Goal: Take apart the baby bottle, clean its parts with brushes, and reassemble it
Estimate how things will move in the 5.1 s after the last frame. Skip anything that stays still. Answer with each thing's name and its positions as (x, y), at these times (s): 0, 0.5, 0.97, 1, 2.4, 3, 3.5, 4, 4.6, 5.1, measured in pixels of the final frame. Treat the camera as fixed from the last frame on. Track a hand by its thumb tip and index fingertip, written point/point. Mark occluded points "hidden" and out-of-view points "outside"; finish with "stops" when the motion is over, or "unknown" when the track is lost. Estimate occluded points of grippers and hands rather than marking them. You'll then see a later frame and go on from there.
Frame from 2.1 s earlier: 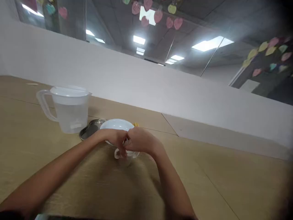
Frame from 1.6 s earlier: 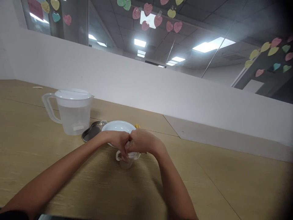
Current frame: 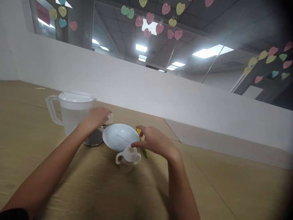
clear baby bottle with white handles: (127, 162) (127, 162) (127, 162) (127, 162) (121, 171) (122, 170) (121, 172) (121, 170) (122, 169) (123, 168)
clear dome bottle cap: (108, 119) (130, 143) (131, 148) (131, 148) (126, 154) (127, 154) (125, 154) (127, 151) (125, 135) (123, 138)
white screw collar ring: (130, 154) (130, 154) (130, 154) (130, 154) (124, 163) (125, 162) (122, 163) (123, 161) (125, 159) (125, 159)
silicone nipple with weighted straw: (131, 149) hidden hidden hidden hidden hidden hidden hidden (126, 153) (127, 153)
left hand: (108, 119)/(111, 115) (130, 145)/(134, 142) (128, 148)/(133, 147) (128, 147)/(132, 148) (123, 181)/(125, 150) (125, 179)/(128, 162) (123, 180)/(127, 162) unknown
right hand: (131, 145)/(135, 131) (132, 149)/(127, 124) (133, 155)/(124, 137) (133, 154)/(125, 139) (130, 164)/(120, 153) (131, 163)/(120, 152) (125, 170)/(119, 155) (125, 164)/(119, 153) (120, 139)/(122, 132) (116, 141)/(126, 144)

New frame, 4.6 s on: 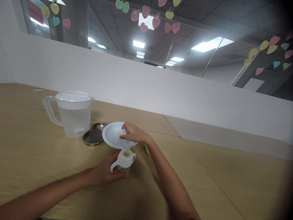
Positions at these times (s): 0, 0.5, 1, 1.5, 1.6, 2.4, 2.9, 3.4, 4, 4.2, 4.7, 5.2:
white screw collar ring: (125, 156) (126, 156) (125, 158) (126, 157) (126, 157) (132, 136) (131, 122) (122, 127) (131, 126) (135, 124) (133, 127) (113, 141)
silicone nipple with weighted straw: (127, 151) (127, 150) (127, 151) (127, 152) (127, 151) (134, 132) (135, 121) (125, 125) (134, 123) (138, 122) (135, 124) (116, 138)
left hand: (125, 175)/(129, 154) (125, 175)/(129, 154) (125, 175)/(129, 159) (125, 177)/(129, 161) (125, 178)/(129, 162) (123, 177)/(125, 148) (122, 169)/(121, 142) (115, 152)/(119, 137) (114, 146)/(117, 138) (114, 145)/(117, 138) (114, 144)/(117, 138) (115, 146)/(115, 134)
right hand: (120, 137)/(122, 130) (117, 139)/(126, 141) (119, 163)/(126, 154) (121, 152)/(126, 147) (125, 152)/(127, 151) (138, 129)/(134, 130) (138, 118)/(134, 117) (127, 123)/(124, 123) (135, 121)/(133, 121) (139, 119)/(137, 120) (135, 123)/(134, 123) (114, 141)/(115, 136)

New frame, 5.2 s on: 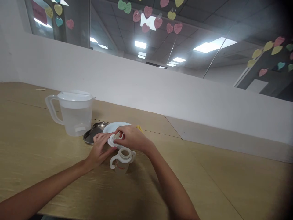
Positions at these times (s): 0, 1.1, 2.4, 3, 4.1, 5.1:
white screw collar ring: (113, 141) (112, 141) (113, 140) (113, 138) (121, 138) (120, 139)
silicone nipple with weighted straw: (116, 137) (115, 138) (116, 137) (123, 130) hidden hidden
left hand: (115, 146)/(116, 134) (114, 146)/(114, 134) (113, 145)/(114, 133) (113, 143)/(114, 131) (111, 141)/(112, 131) (53, 111)/(42, 110)
right hand: (115, 140)/(116, 136) (115, 138)/(117, 137) (117, 137)/(116, 137) (123, 134)/(123, 130) (121, 136)/(123, 134) (121, 135)/(123, 133)

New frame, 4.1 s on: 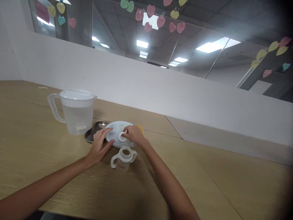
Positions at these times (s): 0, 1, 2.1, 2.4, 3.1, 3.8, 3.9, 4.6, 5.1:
translucent water pitcher with white lid: (78, 112) (78, 112) (80, 110) (86, 111) (104, 114) (104, 114) (104, 114) (106, 116) (110, 128)
left hand: (112, 140)/(113, 130) (55, 109)/(44, 108) (62, 107)/(59, 101) unknown
right hand: (122, 135)/(123, 133) (122, 134)/(124, 133) (136, 119)/(136, 121) (137, 118)/(137, 120) (133, 122)/(132, 124) (133, 123)/(132, 125) (133, 123)/(132, 125) (132, 130)/(132, 134) (134, 145)/(134, 148)

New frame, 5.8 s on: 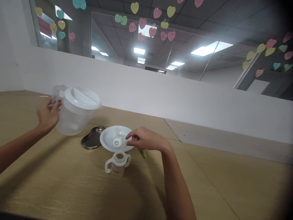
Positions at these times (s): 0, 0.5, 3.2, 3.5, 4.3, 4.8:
translucent water pitcher with white lid: (76, 111) hidden (73, 118) stops
silicone nipple with weighted straw: hidden hidden (124, 117) (122, 113) (122, 111) (123, 113)
yellow sponge brush with green handle: (143, 153) (143, 153) hidden (135, 112) (135, 119) (136, 119)

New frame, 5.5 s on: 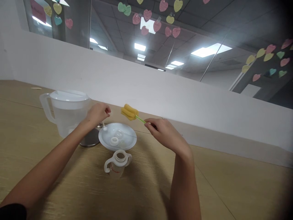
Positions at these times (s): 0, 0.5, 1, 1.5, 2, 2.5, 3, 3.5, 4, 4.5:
clear dome bottle cap: (119, 134) (119, 134) (119, 134) (119, 134) (119, 134) (120, 134) (117, 132) (117, 116) (121, 113) (124, 116)
silicone nipple with weighted straw: (107, 114) (99, 125) (113, 125) (107, 120) (110, 121) (99, 126) (99, 126) hidden hidden hidden
yellow sponge brush with green handle: (138, 118) (138, 118) (139, 119) (139, 119) (138, 120) (139, 121) (138, 120) (142, 125) (138, 126) (138, 124)
left hand: (109, 116)/(110, 114) (99, 127)/(100, 125) (114, 128)/(115, 125) (108, 121)/(109, 119) (110, 123)/(112, 121) (117, 136)/(124, 132) (112, 137)/(119, 132) (117, 117)/(117, 112) (120, 111)/(119, 107) (124, 115)/(123, 113)

